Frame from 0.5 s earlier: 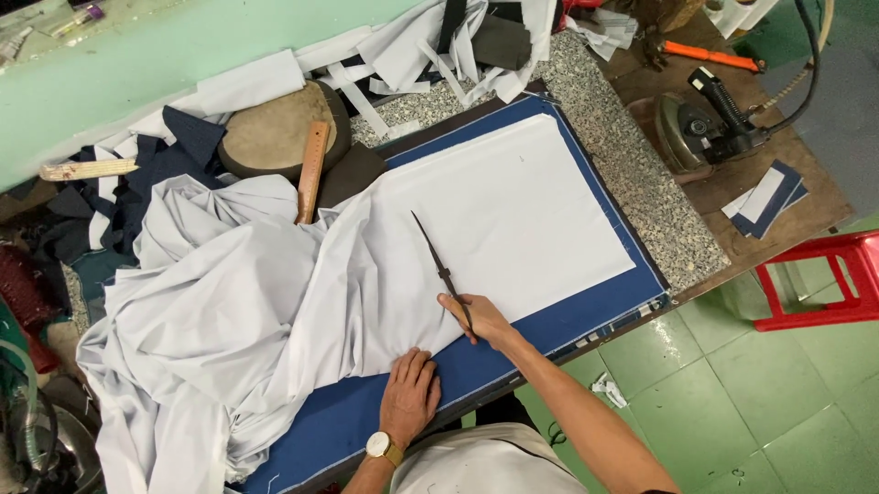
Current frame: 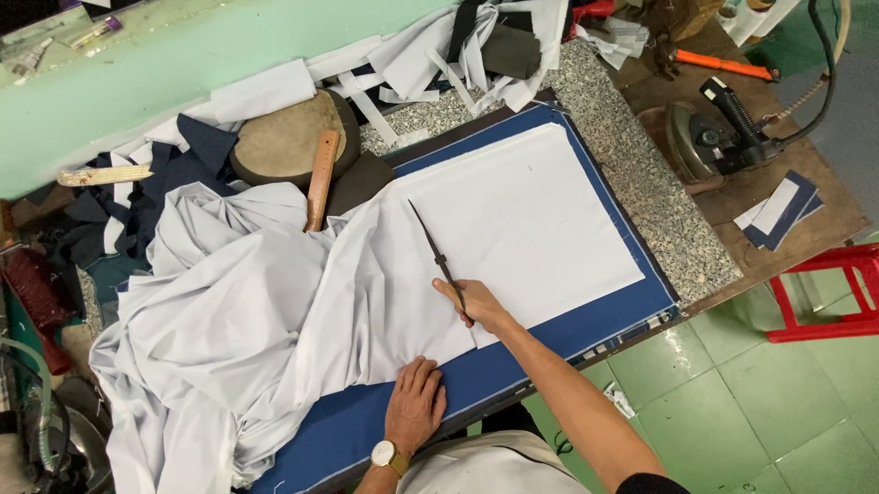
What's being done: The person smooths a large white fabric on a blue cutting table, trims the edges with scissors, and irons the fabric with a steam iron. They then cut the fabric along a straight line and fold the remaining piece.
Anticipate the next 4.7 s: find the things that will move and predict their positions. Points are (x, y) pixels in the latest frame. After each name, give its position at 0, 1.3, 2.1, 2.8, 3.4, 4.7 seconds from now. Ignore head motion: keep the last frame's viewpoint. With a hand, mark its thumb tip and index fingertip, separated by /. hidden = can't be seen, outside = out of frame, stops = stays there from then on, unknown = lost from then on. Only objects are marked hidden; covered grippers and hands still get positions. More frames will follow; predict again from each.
large dark tailor's scissors: (441, 261) (424, 231) (604, 286) (674, 183) (626, 160) (564, 209)
large crumpled white fabric: (254, 322) (254, 322) (254, 322) (253, 317) (278, 336) (223, 374)
left hand: (443, 386)/(441, 372) (442, 388)/(440, 374) (444, 382)/(436, 361) (332, 363)/(338, 372) (421, 369)/(427, 381) (151, 472)/(148, 437)
right hand: (432, 280)/(455, 304) (420, 257)/(434, 269) (598, 324)/(589, 316) (659, 222)/(670, 216) (626, 205)/(634, 186) (436, 376)/(410, 354)

